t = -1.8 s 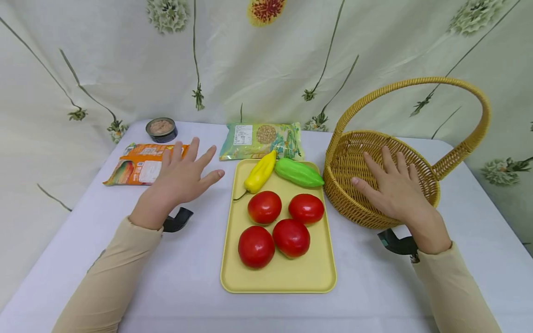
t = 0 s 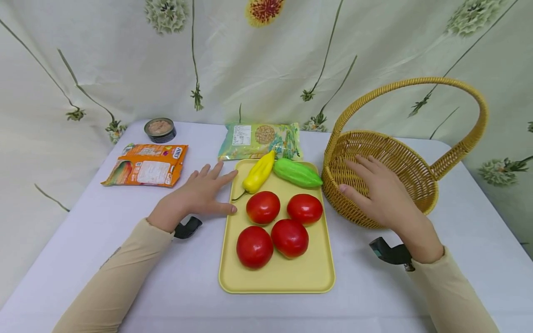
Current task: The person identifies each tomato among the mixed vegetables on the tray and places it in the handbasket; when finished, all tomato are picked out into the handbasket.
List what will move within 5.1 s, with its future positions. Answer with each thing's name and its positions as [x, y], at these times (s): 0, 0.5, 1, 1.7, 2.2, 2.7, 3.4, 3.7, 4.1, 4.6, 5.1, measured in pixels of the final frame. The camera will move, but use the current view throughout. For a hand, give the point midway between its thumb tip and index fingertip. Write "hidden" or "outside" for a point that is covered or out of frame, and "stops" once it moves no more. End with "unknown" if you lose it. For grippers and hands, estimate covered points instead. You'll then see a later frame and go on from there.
red tomato: [305, 209] [305, 209] [305, 209] [304, 209] [302, 209] [301, 208] [301, 208] [301, 208] [303, 206] [313, 197] [337, 176]
right hand: [330, 175] [314, 191] [295, 208] [289, 210] [288, 209] [286, 209] [285, 210] [286, 210] [287, 207] [299, 197] [325, 176]

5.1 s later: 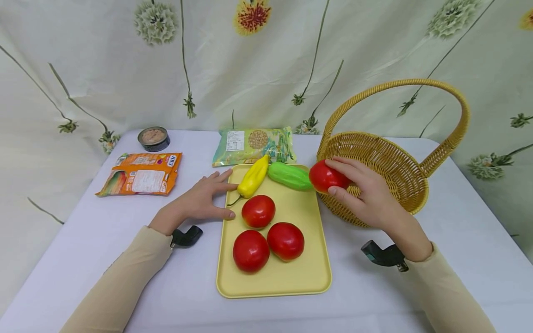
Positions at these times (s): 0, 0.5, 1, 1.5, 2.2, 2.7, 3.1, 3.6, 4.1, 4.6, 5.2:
red tomato: [329, 177] [338, 169] [342, 168] [341, 172] [339, 180] stops
right hand: [316, 177] [324, 169] [328, 166] [327, 169] [325, 176] [326, 176] [327, 176] [325, 176] [325, 176] [326, 174] [330, 169]

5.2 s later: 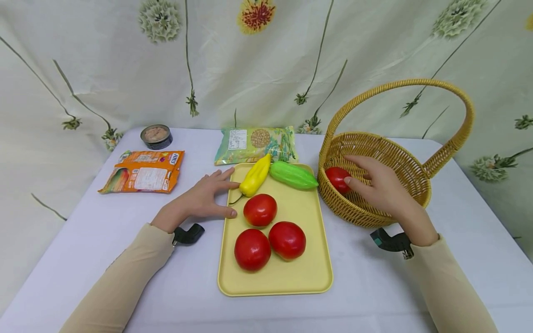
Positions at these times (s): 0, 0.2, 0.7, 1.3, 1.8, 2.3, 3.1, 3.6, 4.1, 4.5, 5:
right hand: [333, 169] [328, 171] [306, 191] [292, 206] [281, 220] [270, 234] [266, 241] [267, 241] [267, 241] [270, 240] [274, 236]

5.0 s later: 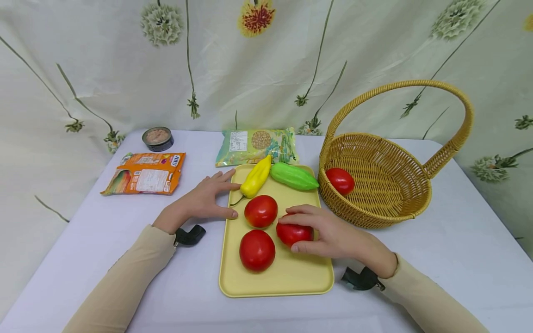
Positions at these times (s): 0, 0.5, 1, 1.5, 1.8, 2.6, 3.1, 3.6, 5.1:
red tomato: [295, 232] [306, 218] [327, 194] [341, 178] [351, 171] [365, 168] [369, 170] [367, 177] [365, 177]
right hand: [274, 236] [286, 223] [307, 196] [321, 177] [332, 166] [347, 161] [350, 165] [350, 172] [355, 176]

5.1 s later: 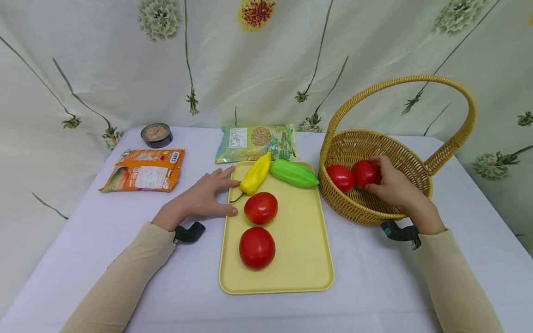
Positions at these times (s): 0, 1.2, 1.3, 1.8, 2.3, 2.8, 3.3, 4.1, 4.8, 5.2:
right hand: [356, 173] [356, 167] [356, 168] [356, 168] [355, 168] [354, 167] [354, 168] [355, 164] [353, 162] [342, 163]

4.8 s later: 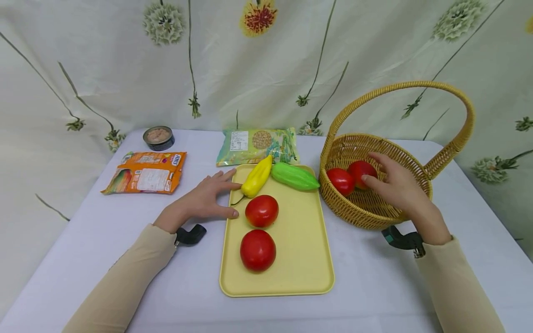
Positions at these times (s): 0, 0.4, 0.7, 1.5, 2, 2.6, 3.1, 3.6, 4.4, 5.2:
red tomato: [258, 251] [258, 251] [258, 251] [258, 251] [258, 251] [259, 255] [264, 258] [268, 258] [278, 254] [277, 256]
right hand: [354, 165] [342, 166] [322, 179] [277, 221] [259, 245] [251, 261] [251, 265] [254, 261] [264, 254] [261, 258]

